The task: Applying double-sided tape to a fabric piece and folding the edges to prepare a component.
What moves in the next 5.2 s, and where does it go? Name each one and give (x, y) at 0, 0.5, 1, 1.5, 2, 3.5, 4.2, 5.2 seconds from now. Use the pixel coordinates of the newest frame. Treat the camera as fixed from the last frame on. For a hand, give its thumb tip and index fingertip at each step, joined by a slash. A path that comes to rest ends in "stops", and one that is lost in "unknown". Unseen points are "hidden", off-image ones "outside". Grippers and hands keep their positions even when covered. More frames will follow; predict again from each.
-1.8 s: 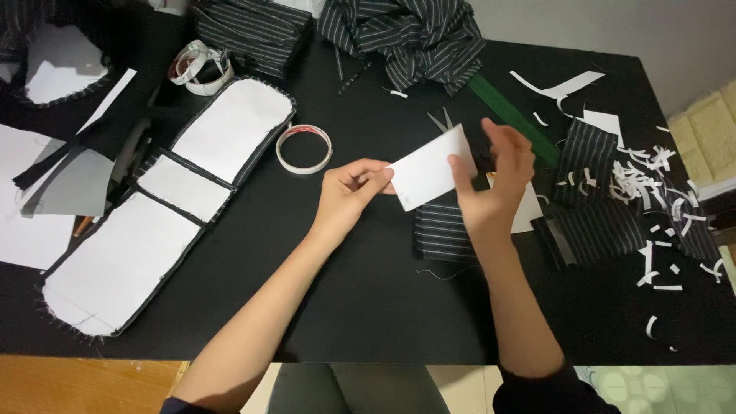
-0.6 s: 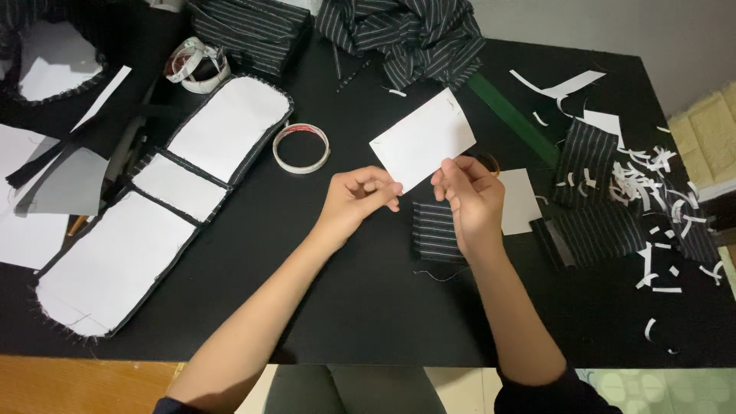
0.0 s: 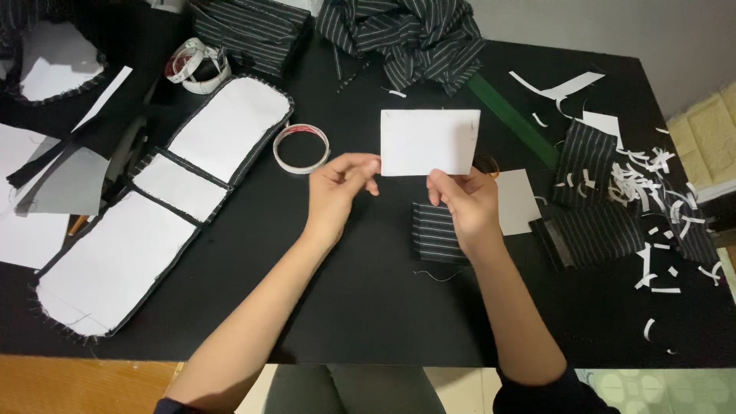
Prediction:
white rectangular card with taped edges: (429, 141) (417, 145) (422, 157) (428, 162) (426, 163) (423, 158) (460, 134) (420, 142)
left hand: (375, 165)/(378, 160) (389, 172)/(384, 156) (398, 183)/(394, 178) (398, 182)/(401, 176) (397, 187)/(398, 183) (399, 184)/(394, 174) (343, 154)/(350, 147) (388, 180)/(394, 174)
right hand: (433, 172)/(433, 179) (416, 180)/(413, 186) (401, 182)/(404, 206) (405, 181)/(407, 208) (399, 183)/(400, 208) (405, 180)/(403, 200) (445, 161)/(443, 164) (432, 168)/(435, 188)

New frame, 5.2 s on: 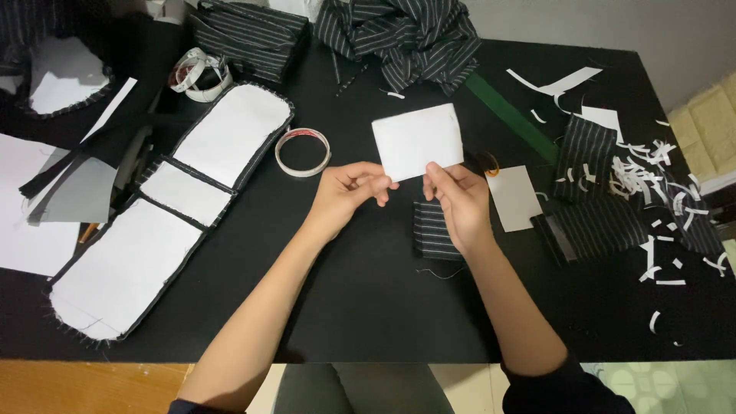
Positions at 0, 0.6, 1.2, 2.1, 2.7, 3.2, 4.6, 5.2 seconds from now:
white rectangular card with taped edges: (417, 141) (388, 145) (387, 170) (371, 139) (409, 145) (379, 152) (367, 146) (399, 140)
left hand: (388, 181)/(393, 174) (391, 181)/(389, 184) (402, 192)/(393, 204) (377, 172)/(380, 177) (400, 188)/(391, 173) (400, 178)/(398, 196) (391, 171)/(386, 188) (397, 188)/(396, 181)
right hand: (431, 167)/(434, 187) (420, 170)/(420, 175) (407, 188)/(405, 189) (572, 133)/(559, 139) (444, 164)/(442, 175) (423, 169)/(437, 173) (469, 157)/(476, 155) (438, 164)/(433, 174)

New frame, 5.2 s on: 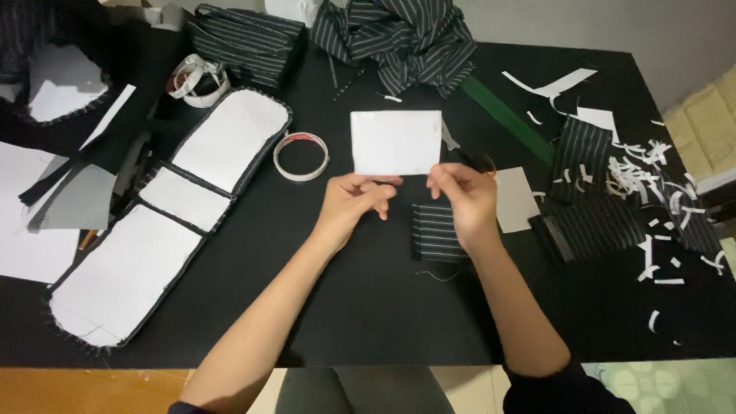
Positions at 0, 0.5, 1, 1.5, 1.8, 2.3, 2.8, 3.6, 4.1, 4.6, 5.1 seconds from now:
white rectangular card with taped edges: (396, 143) (362, 154) (375, 168) (379, 175) (371, 161) (366, 157) (440, 142) (419, 195) (421, 203) stops
small black pinstriped fabric piece: (447, 233) (447, 233) (447, 233) (447, 233) (447, 233) (447, 233) (454, 236) (421, 212) stops
left hand: (394, 190)/(393, 183) (398, 174)/(395, 183) (398, 186)/(387, 201) (403, 195)/(386, 211) (399, 186)/(390, 199) (395, 187)/(385, 192) (423, 230)/(422, 206) (390, 226)/(380, 202) (390, 232)/(381, 200) (390, 231)/(380, 201) (423, 229)/(427, 219)
right hand: (434, 166)/(430, 176) (428, 174)/(420, 174) (410, 183)/(410, 180) (413, 191)/(409, 190) (435, 179)/(433, 177) (507, 141)/(493, 148) (461, 162)/(455, 175) (443, 209)/(447, 212) (444, 217)/(452, 224) stops

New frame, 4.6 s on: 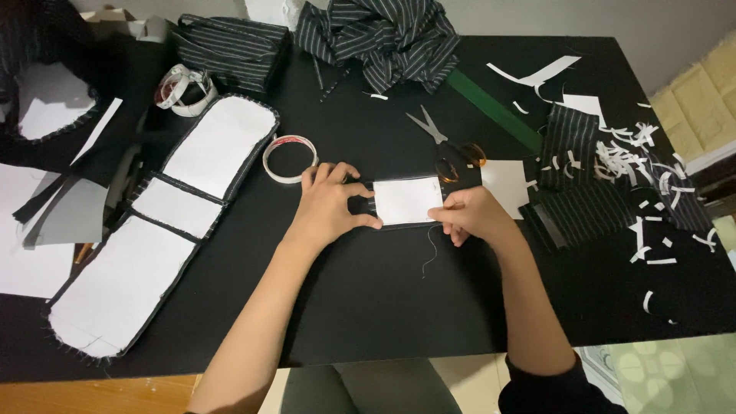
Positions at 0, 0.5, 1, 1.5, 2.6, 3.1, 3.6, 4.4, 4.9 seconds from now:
left hand: (379, 229)/(368, 199) (410, 224)/(415, 215) (406, 219)/(413, 212) (405, 218)/(414, 212) (410, 220)/(414, 204) (409, 220)/(413, 202) (409, 220)/(413, 202) (408, 220)/(414, 202) (409, 220)/(410, 207)
right hand: (429, 217)/(441, 220) (431, 217)/(438, 218) (450, 187)/(462, 207) (433, 186)/(431, 184) (419, 179)/(417, 171) (418, 179)/(417, 167) (434, 187)/(430, 163) (437, 187)/(434, 166) (432, 161)/(431, 164)

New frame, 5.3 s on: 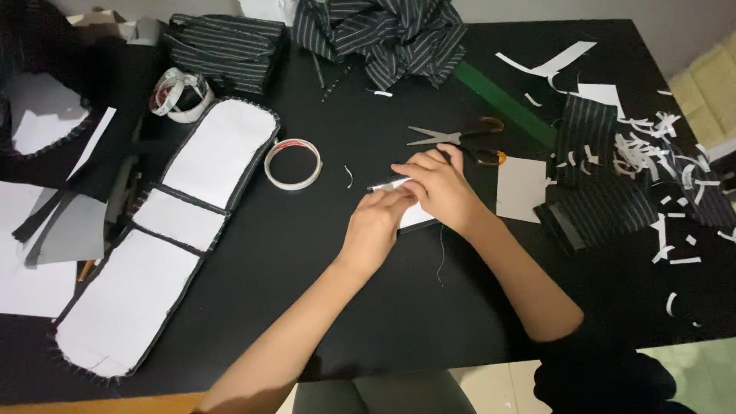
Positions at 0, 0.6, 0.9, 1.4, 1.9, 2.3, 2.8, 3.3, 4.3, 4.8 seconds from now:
white rectangular card with taped edges: (407, 204) (405, 203) (405, 204) (411, 204) (416, 203) (416, 204) (414, 204) (414, 204) (418, 213) (418, 214)
small black pinstriped fabric piece: (407, 206) (405, 205) (405, 205) (411, 205) (416, 205) (416, 205) (414, 204) (414, 204) (420, 215) (421, 215)
loose white thread: (443, 255) (443, 255) (443, 255) (443, 255) (443, 255) (443, 255) (443, 255) (443, 255) (430, 176) (434, 176)
left hand: (404, 209)/(416, 204) (400, 201)/(389, 173) (400, 201)/(391, 182) (397, 201)/(392, 182) (397, 201)/(393, 183) (399, 201)/(384, 190) (401, 200)/(388, 185) (397, 215)/(403, 211) (421, 242)/(422, 229) (421, 239)/(422, 228)
right hand: (405, 184)/(396, 169) (404, 184)/(403, 177) (404, 182)/(407, 179) (412, 191)/(412, 164) (416, 188)/(428, 165) (416, 186)/(435, 167) (426, 187)/(444, 176) (423, 197)/(419, 188) (439, 184)/(435, 167) (431, 193)/(425, 171)

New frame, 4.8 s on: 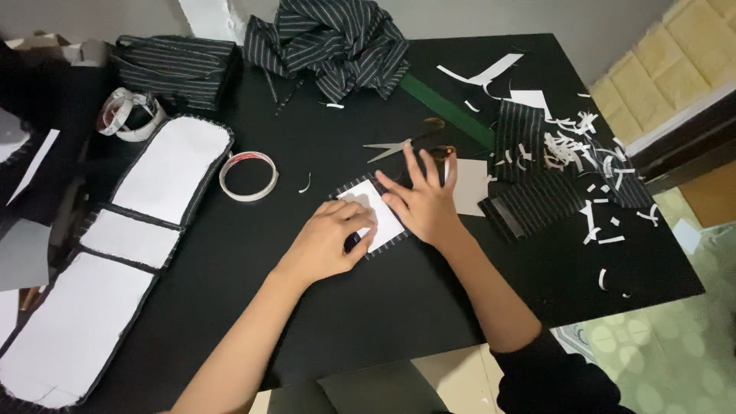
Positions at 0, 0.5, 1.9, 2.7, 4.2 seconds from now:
white rectangular card with taped edges: (370, 215) (367, 232) (358, 236) (371, 230) (375, 227)
small black pinstriped fabric piece: (373, 216) (370, 232) (360, 238) (372, 231) (376, 228)
left hand: (374, 239)/(376, 228) (372, 239)/(369, 240) (364, 229)/(364, 218) (377, 246)/(377, 238) (374, 244)/(372, 234)
right hand: (384, 197)/(377, 177) (385, 193)/(384, 170) (434, 147)/(418, 173) (381, 213)/(383, 173) (392, 198)/(387, 190)

